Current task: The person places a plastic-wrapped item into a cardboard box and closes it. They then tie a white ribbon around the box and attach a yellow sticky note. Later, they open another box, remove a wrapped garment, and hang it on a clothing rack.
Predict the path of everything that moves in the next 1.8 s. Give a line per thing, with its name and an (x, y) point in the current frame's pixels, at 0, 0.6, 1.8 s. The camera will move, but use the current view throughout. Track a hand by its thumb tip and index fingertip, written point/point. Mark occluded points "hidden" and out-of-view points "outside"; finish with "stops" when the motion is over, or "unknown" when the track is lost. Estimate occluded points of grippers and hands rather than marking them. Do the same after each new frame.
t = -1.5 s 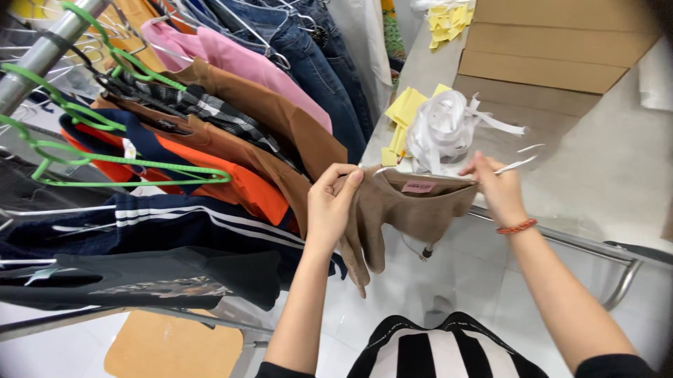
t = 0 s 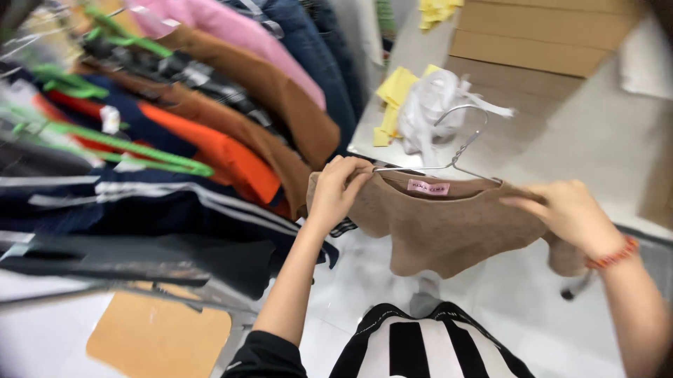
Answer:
light brown top: (442, 226) (394, 243) (165, 221)
white wire hanger: (453, 165) (325, 172) outside
left hand: (369, 171)/(370, 174) (257, 199)/(221, 175) (304, 259)/(279, 228)
right hand: (511, 203)/(499, 200) (456, 216)/(435, 223) (176, 210)/(158, 206)

